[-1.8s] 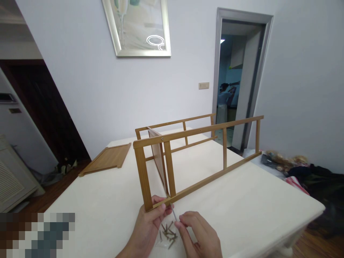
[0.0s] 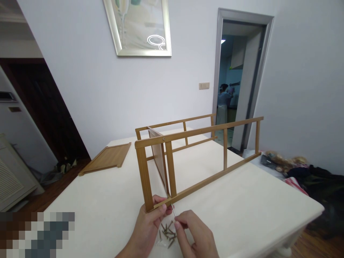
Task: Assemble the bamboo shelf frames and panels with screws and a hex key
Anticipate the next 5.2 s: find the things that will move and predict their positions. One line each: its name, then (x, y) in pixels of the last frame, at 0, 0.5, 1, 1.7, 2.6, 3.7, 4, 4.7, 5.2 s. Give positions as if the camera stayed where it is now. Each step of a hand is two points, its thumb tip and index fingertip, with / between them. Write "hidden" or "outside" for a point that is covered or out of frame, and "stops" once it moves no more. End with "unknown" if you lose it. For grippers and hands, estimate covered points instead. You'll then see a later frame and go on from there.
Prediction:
right hand: (180, 223)/(175, 223) (181, 222)/(177, 222) (182, 224)/(175, 212) (182, 226)/(172, 221) (181, 222)/(176, 211) (182, 222)/(180, 225) (181, 222)/(177, 210) (181, 226)/(172, 220) (179, 226)/(172, 224)

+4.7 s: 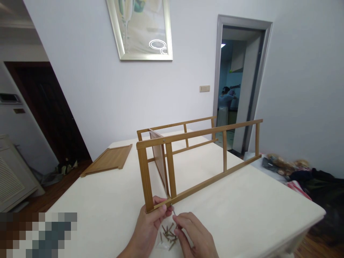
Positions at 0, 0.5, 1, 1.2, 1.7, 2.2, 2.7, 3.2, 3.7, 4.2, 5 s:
right hand: (181, 228)/(172, 221) (179, 227)/(173, 225) (182, 220)/(179, 220) (181, 223)/(179, 223) (182, 222)/(181, 224) (182, 223)/(177, 220) (184, 226)/(173, 218) (180, 225)/(175, 218) (178, 224)/(176, 217) (178, 225)/(176, 220) (181, 216)/(180, 226)

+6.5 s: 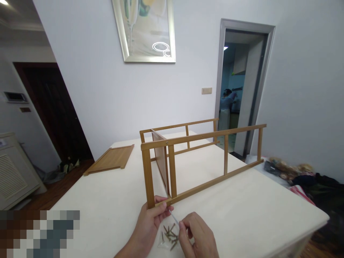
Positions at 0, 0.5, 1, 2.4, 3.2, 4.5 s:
bamboo shelf frame assembly: (197, 137) (193, 142) (179, 147) (183, 149) (171, 153) (173, 152)
silver hex key: (175, 219) (176, 218) (177, 219) (173, 220) (178, 219) (184, 217)
left hand: (168, 202)/(165, 201) (160, 204)/(158, 199) (145, 202)/(145, 197) (130, 175)/(134, 175) (116, 174)/(118, 177) (116, 174)/(120, 177)
right hand: (184, 223)/(183, 234) (186, 222)/(184, 234) (185, 223)/(185, 233) (180, 222)/(180, 232) (186, 223)/(185, 231) (190, 218)/(189, 224)

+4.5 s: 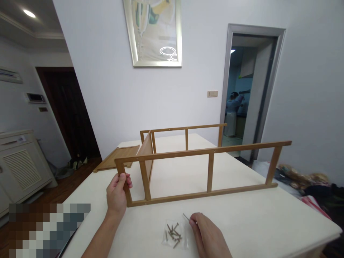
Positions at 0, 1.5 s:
left hand: (125, 172)/(128, 176) (176, 225)/(176, 224)
right hand: (193, 220)/(192, 226) (196, 226)/(191, 231)

